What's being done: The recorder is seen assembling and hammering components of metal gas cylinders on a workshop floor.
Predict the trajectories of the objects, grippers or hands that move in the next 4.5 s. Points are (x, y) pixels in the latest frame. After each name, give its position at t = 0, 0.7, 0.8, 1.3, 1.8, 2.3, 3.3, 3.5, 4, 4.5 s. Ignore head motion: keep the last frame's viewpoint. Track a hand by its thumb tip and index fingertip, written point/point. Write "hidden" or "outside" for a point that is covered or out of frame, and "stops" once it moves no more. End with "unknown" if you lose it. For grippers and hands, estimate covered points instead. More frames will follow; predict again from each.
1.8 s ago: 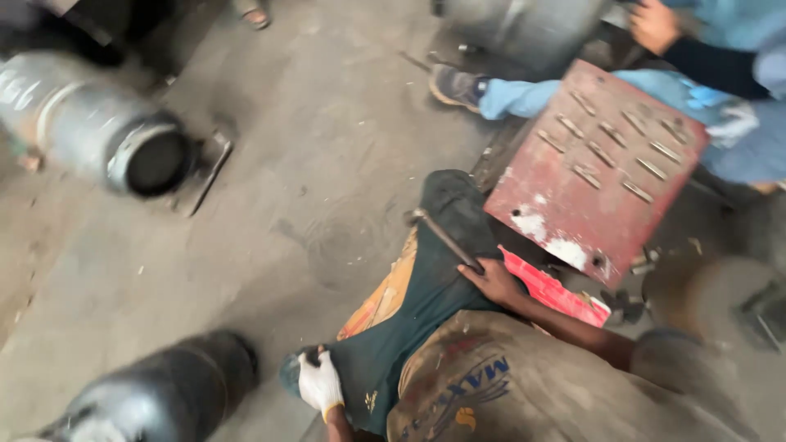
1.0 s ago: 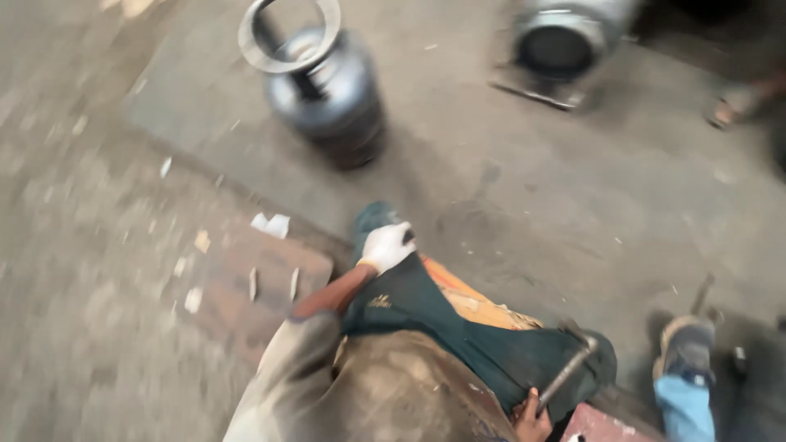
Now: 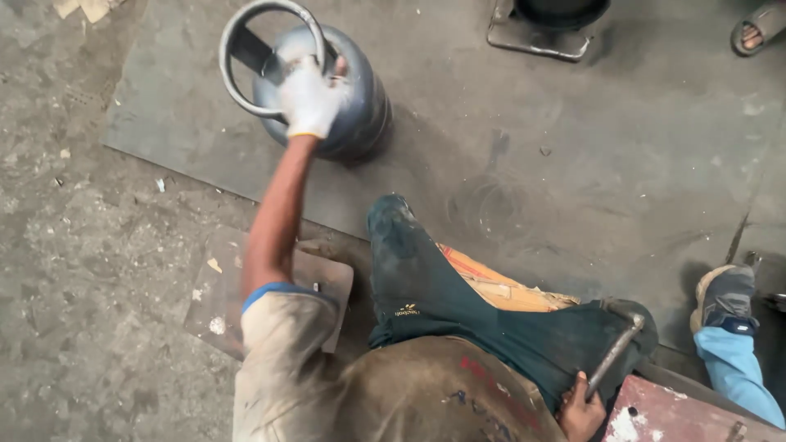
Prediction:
metal hammer: (613, 351) (614, 339) (609, 342) (589, 355) stops
right hand: (582, 372)/(570, 393) (581, 365)/(571, 381) (576, 365)/(568, 381) (557, 376)/(547, 390) (556, 377)/(546, 391) stops

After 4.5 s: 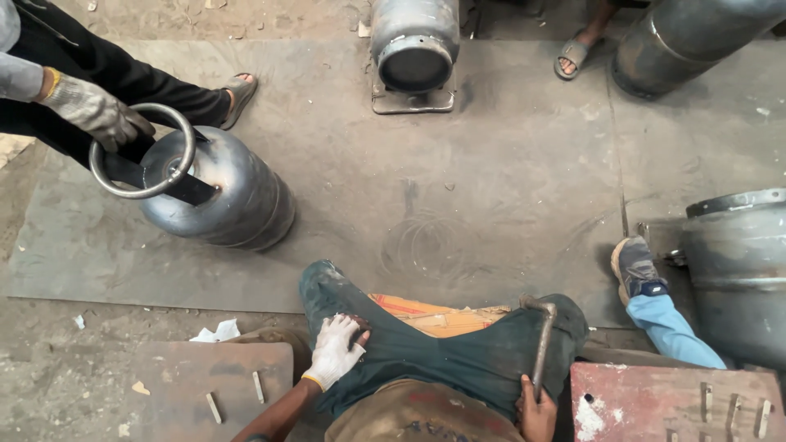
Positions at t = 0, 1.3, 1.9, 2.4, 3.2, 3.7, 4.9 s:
grey gas cylinder with ring handle: (739, 280) (739, 280) (739, 280) (739, 280) (739, 280) (739, 280) (582, 249)
left hand: (366, 337)/(364, 328) (369, 334)/(367, 325) (368, 334)/(367, 325) (368, 335)/(367, 325) (363, 326)/(355, 316) (354, 305)/(348, 297) (567, 259)/(585, 227)

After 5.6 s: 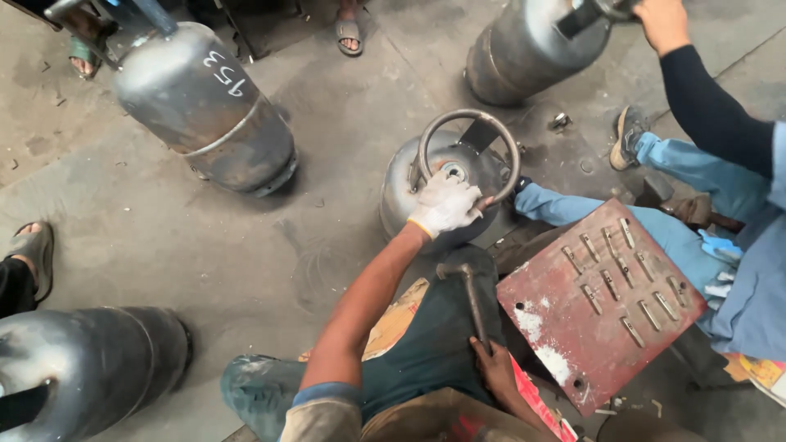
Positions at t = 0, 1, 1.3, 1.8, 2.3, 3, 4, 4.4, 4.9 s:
metal hammer: (473, 304) (492, 303) (493, 303) (500, 288) (506, 278) (490, 264) (415, 246) (410, 251) (405, 251)
grey gas cylinder with ring handle: (442, 190) (433, 169) (420, 179) (415, 225) (375, 273) (340, 254) (329, 262) stops
small metal punch: outside outside outside outside outside outside outside (290, 415) (322, 247)
left hand: (484, 203)/(466, 202) (418, 95)/(399, 108) (380, 139)/(364, 146) (387, 259)/(381, 263) (393, 298)/(384, 298) (354, 169)/(367, 181) outside (313, 411)/(294, 400) (327, 243)/(322, 234)
right hand: (473, 339)/(475, 352) (487, 343)/(491, 360) (489, 341)/(494, 357) (497, 326)/(502, 342) (499, 315)/(503, 330) (496, 301)/(502, 317) (427, 276)/(435, 287) stops

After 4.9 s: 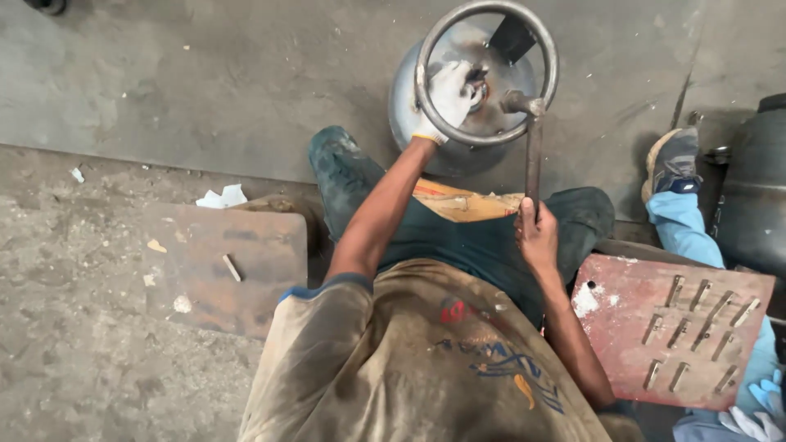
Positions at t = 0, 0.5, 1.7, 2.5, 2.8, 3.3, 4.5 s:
metal hammer: (533, 153) (680, 193) (565, 164) (550, 142) (542, 141) (752, 186) (567, 219)
small metal punch: (474, 77) (456, 77) (238, 245) (265, 245) stops
small metal punch: (231, 268) (231, 268) (231, 268) (342, 159) (496, 71) (489, 54) (198, 150)
left hand: (467, 85)/(471, 72) (463, 89)/(463, 75) (274, 245)/(259, 235) (354, 174)/(347, 162) (485, 83)/(489, 59) (480, 73)/(486, 59) (235, 172)/(207, 150)
right hand: (528, 198)/(520, 213) (548, 162)/(552, 178) (548, 206)/(540, 226) (541, 189)/(536, 208) (539, 185)/(530, 203) (574, 165)/(575, 183) (546, 254)/(534, 270)

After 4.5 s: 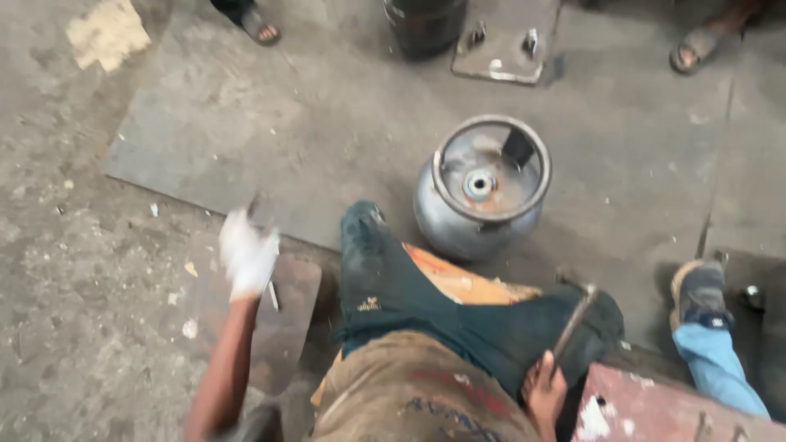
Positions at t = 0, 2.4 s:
metal hammer: (571, 322) (553, 365)
left hand: (276, 229)/(260, 210) (338, 183)/(336, 183)
right hand: (549, 356)/(537, 371) (521, 387)/(518, 391)

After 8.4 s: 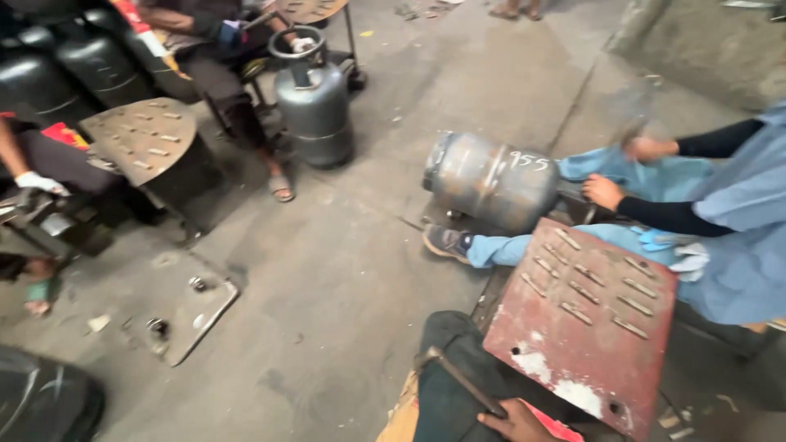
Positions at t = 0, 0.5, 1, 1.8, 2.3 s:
metal hammer: (464, 381) (461, 374) (464, 363) (448, 363) (453, 359)
grey gas cylinder marked 955: (494, 182) (494, 182) (494, 182) (494, 182) (405, 222)
right hand: (479, 418)/(496, 423) (477, 409)/(497, 421) (479, 403)/(496, 416) (461, 401)/(482, 413) (464, 397)/(481, 410)

